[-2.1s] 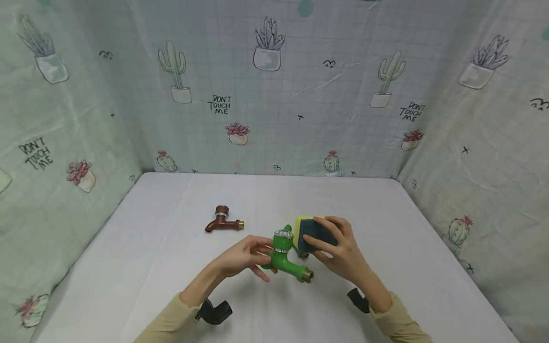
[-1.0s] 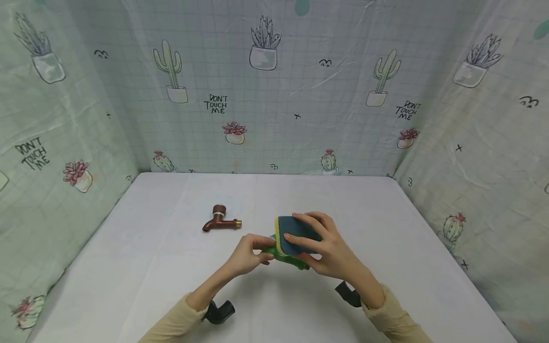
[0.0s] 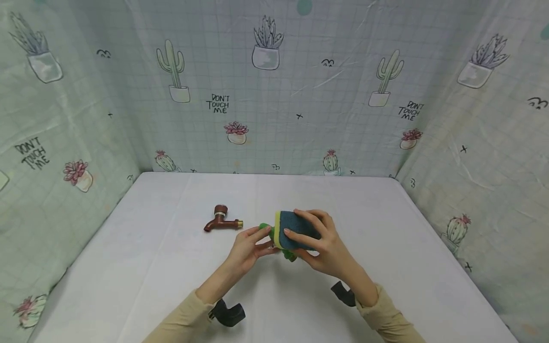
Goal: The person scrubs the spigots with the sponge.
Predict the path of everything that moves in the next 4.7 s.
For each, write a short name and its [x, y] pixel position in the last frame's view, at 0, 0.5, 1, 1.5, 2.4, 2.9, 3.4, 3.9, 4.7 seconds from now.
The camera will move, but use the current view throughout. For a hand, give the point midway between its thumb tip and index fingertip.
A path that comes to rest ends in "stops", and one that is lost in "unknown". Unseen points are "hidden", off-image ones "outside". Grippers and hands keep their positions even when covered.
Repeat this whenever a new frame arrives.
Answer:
green spigot: [272, 235] [273, 239] [270, 235] [277, 244] [258, 241] [222, 246] [220, 247] [220, 246] [220, 251]
yellow and blue sponge: [297, 230] [301, 235] [293, 235] [304, 237] [321, 246] [329, 249] stops
left hand: [269, 229] [267, 230] [270, 233] [268, 233] [244, 231] [208, 244] [209, 246] [207, 244] [205, 253]
right hand: [286, 243] [290, 248] [284, 248] [295, 250] [311, 256] [319, 258] stops

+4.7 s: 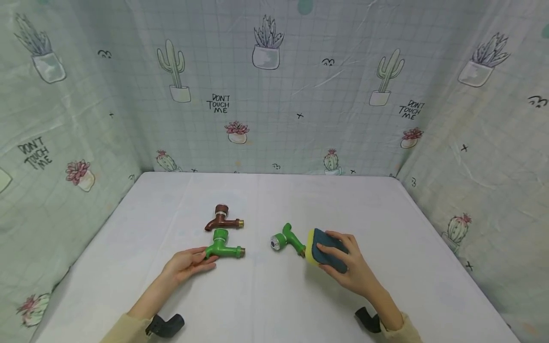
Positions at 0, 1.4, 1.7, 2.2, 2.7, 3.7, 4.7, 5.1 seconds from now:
green spigot: [288, 238] [288, 238] [288, 238] [288, 238] [297, 241] [288, 228] [299, 242] [298, 235]
yellow and blue sponge: [327, 250] [334, 253] [340, 254] [346, 255] [347, 255] [343, 253] [323, 236] [321, 231]
left hand: [206, 252] [224, 240] [260, 242] [298, 240] [304, 244] [293, 228] [288, 229] [296, 239]
right hand: [318, 258] [324, 263] [330, 261] [336, 263] [337, 262] [332, 261] [312, 244] [310, 239]

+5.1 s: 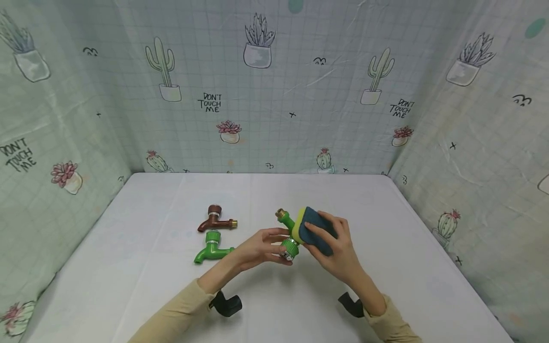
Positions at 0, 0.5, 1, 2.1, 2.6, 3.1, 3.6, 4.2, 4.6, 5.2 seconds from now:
green spigot: [291, 233] [291, 227] [290, 242] [284, 229] [283, 243] [287, 252] [282, 241] [280, 244] [282, 248] [277, 253]
yellow and blue sponge: [314, 230] [316, 235] [311, 230] [308, 241] [305, 241] [308, 230] [306, 245] [303, 249] [311, 247] [309, 250]
left hand: [289, 238] [282, 231] [285, 247] [269, 229] [273, 238] [275, 243] [271, 231] [273, 233] [270, 235] [270, 243]
right hand: [303, 237] [305, 242] [301, 238] [298, 252] [295, 253] [297, 243] [296, 259] [293, 262] [301, 261] [302, 262]

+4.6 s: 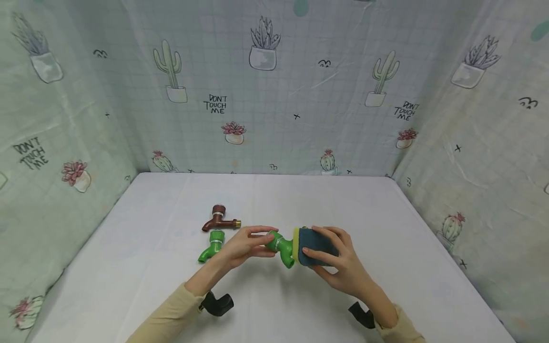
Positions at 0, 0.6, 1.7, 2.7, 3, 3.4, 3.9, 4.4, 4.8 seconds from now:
green spigot: [286, 248] [281, 253] [279, 250] [281, 248] [280, 244] [281, 246] [283, 234] [291, 242] [291, 244]
yellow and blue sponge: [315, 247] [312, 250] [302, 255] [321, 249] [329, 243] [331, 244] [339, 239] [327, 246] [319, 247]
right hand: [304, 261] [306, 262] [293, 269] [310, 262] [320, 255] [320, 255] [329, 248] [317, 256] [309, 257]

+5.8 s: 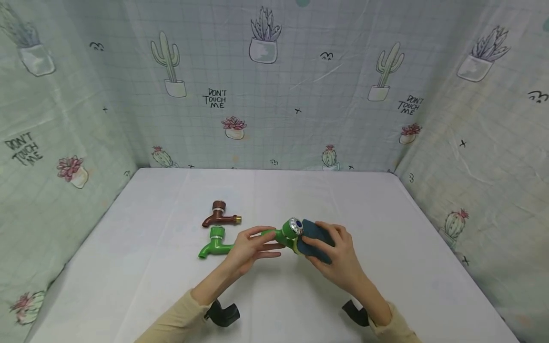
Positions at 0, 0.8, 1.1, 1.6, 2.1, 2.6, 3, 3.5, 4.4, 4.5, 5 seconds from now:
green spigot: [287, 235] [286, 238] [284, 242] [286, 243] [286, 250] [283, 242] [281, 235] [285, 237] stops
left hand: [275, 233] [278, 231] [283, 236] [286, 244] [286, 252] [282, 239] [276, 232] [280, 236] [281, 225] [281, 225] [284, 233]
right hand: [303, 250] [300, 251] [298, 255] [301, 248] [300, 239] [300, 247] [300, 253] stops

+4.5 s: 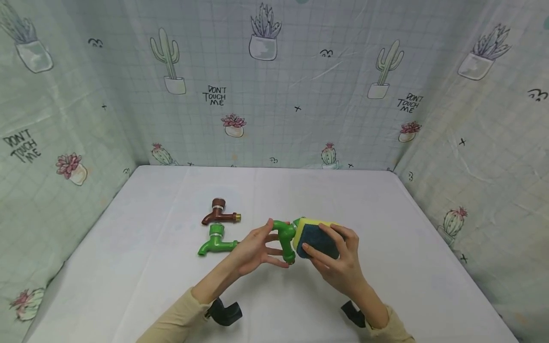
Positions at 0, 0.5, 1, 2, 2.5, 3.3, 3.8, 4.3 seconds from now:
green spigot: [287, 234] [284, 237] [282, 244] [284, 238] [284, 237] [284, 238] [282, 245] [282, 247]
yellow and blue sponge: [315, 238] [313, 238] [309, 233] [327, 225] [327, 227] [315, 241] [312, 239] [306, 234]
left hand: [281, 223] [284, 232] [281, 237] [276, 232] [277, 228] [274, 229] [277, 231] [278, 235]
right hand: [305, 253] [302, 250] [299, 243] [316, 233] [318, 235] [305, 253] [298, 252] [294, 244]

